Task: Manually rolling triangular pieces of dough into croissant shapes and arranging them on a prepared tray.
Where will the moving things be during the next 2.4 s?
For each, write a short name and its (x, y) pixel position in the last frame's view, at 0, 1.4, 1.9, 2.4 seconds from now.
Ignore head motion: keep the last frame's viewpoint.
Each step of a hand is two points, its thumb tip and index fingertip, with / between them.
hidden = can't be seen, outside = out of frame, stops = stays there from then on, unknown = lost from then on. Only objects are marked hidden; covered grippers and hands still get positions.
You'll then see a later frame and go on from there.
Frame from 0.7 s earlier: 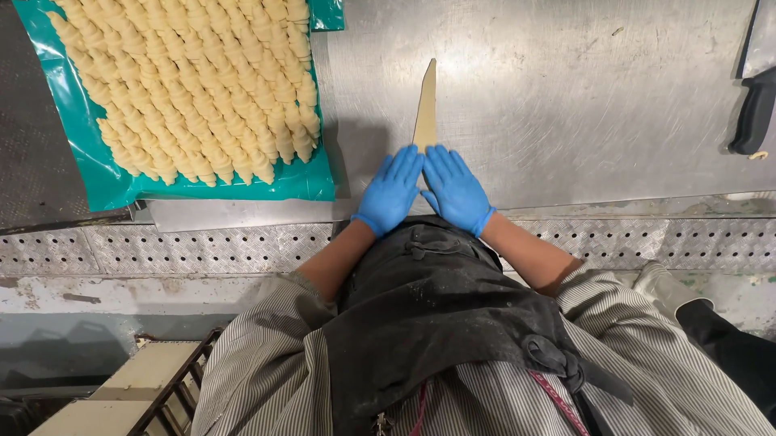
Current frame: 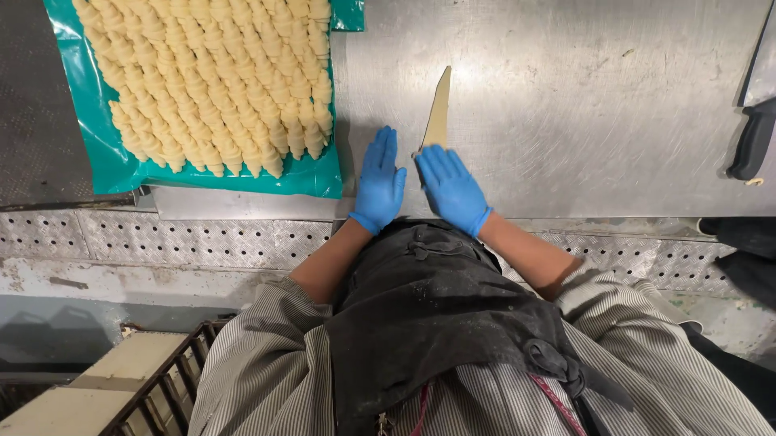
triangular piece of croissant dough: (435, 125) (462, 165) (409, 178) (387, 187)
left hand: (405, 169)/(393, 133) (423, 165)/(434, 149) (371, 174)/(380, 159) (364, 177)/(368, 158)
right hand: (425, 188)/(420, 155) (470, 173)/(449, 142) (419, 187)/(404, 150) (396, 192)/(381, 163)

